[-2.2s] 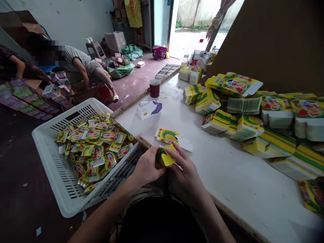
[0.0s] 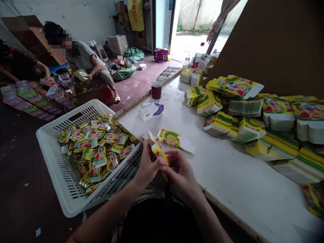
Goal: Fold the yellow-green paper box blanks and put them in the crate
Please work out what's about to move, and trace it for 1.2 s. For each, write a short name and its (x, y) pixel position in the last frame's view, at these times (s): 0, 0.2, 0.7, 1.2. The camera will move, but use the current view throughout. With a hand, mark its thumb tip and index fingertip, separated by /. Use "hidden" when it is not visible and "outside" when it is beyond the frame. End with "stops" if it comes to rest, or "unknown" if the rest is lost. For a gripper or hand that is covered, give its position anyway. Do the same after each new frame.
yellow-green paper box: (159, 154) (165, 153) (166, 163) (172, 162)
left hand: (165, 155)/(160, 144) (165, 151)/(162, 147) (175, 175)/(168, 150) (174, 172)/(173, 153)
right hand: (162, 166)/(165, 155) (171, 160)/(170, 157) (174, 165)/(178, 149) unknown

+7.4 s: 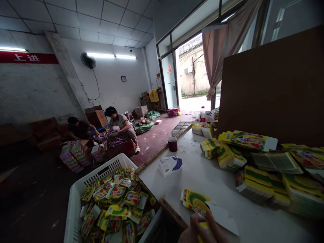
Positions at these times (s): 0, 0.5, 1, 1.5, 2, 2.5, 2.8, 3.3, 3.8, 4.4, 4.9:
yellow-green paper box: hidden (204, 232) (156, 197) hidden hidden hidden hidden hidden hidden hidden hidden
yellow-green paper box: (198, 203) (198, 203) (198, 203) (197, 202) (185, 213) (195, 213) (196, 230) outside (206, 235) (207, 242) (192, 219)

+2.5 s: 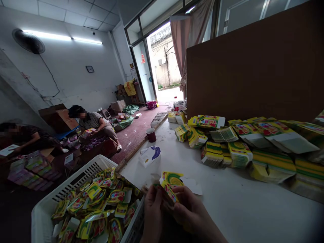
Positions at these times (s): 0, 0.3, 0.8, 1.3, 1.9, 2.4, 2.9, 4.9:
yellow-green paper box: (168, 192) (169, 204) (185, 212) (177, 205) (178, 211) (166, 197) hidden hidden
yellow-green paper box: (175, 180) (175, 180) (175, 180) (175, 180) (175, 180) (175, 180) (175, 181) (147, 196)
left hand: (161, 189)/(162, 186) (158, 197)/(155, 176) (189, 225)/(179, 196) (182, 211)/(170, 188) (184, 226)/(175, 191) (168, 202)/(158, 181) (152, 183)/(150, 178) (137, 196)/(152, 182)
right hand: (172, 203)/(171, 197) (178, 204)/(173, 204) (186, 200)/(173, 196) (182, 207)/(172, 189) (185, 219)/(175, 210) (177, 202)/(177, 176) (190, 183)/(187, 180) (157, 209)/(162, 197)

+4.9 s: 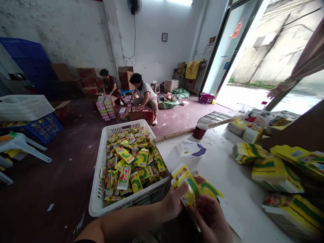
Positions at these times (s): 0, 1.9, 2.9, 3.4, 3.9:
yellow-green paper box: (186, 185) (203, 219) hidden hidden hidden
yellow-green paper box: (210, 191) (210, 191) (211, 192) (197, 196) (201, 206)
left hand: (186, 182)/(199, 179) outside/(205, 210) (173, 182)/(162, 162) (200, 185)/(206, 194) (210, 204)/(201, 189)
right hand: (194, 205)/(199, 199) (208, 229)/(201, 209) (218, 208)/(218, 205) (200, 220)/(207, 229) (212, 221)/(206, 207)

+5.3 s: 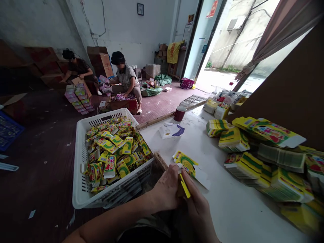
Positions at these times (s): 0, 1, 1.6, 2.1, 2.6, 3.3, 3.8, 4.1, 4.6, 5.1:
yellow-green paper box: (187, 164) (188, 164) (169, 171) (182, 171) (181, 189) (182, 185) (182, 187) (142, 141) hidden hidden
yellow-green paper box: hidden hidden (188, 164) (188, 164) (188, 164) (188, 164) (188, 164) (188, 164) (189, 165) (179, 179)
left hand: (183, 197)/(183, 171) (147, 150)/(154, 152) (167, 162)/(176, 165) (180, 166)/(181, 163) (188, 213)/(187, 176) (179, 195)/(186, 174) (182, 203)/(182, 182) (146, 149)/(154, 150) (175, 167)/(175, 167) (165, 163)/(180, 165)
right hand: (186, 190)/(184, 173) (194, 174)/(194, 172) (172, 186)/(177, 191) (186, 180)/(184, 177) (190, 194)/(191, 183) (186, 190)/(184, 173) (187, 193)/(185, 183) (200, 179)/(200, 173) (196, 177)/(193, 176) (180, 188)/(183, 193)

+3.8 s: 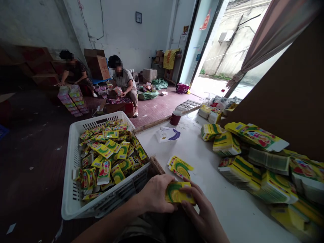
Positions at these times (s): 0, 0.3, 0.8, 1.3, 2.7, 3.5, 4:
yellow-green paper box: (179, 192) (138, 145) hidden hidden hidden hidden hidden
yellow-green paper box: (181, 169) (181, 169) (185, 170) (176, 184) (184, 198) (188, 194) (189, 192)
left hand: (178, 209)/(178, 187) (143, 154)/(151, 154) (172, 171)/(171, 172) (162, 168)/(176, 169) (190, 215)/(183, 171) (183, 208)/(186, 179) (178, 201)/(179, 174)
right hand: (183, 198)/(181, 188) (195, 184)/(195, 177) (192, 181)/(188, 180) (176, 193)/(180, 198) (190, 201)/(183, 192) (181, 199)/(181, 179) (181, 197)/(176, 189)

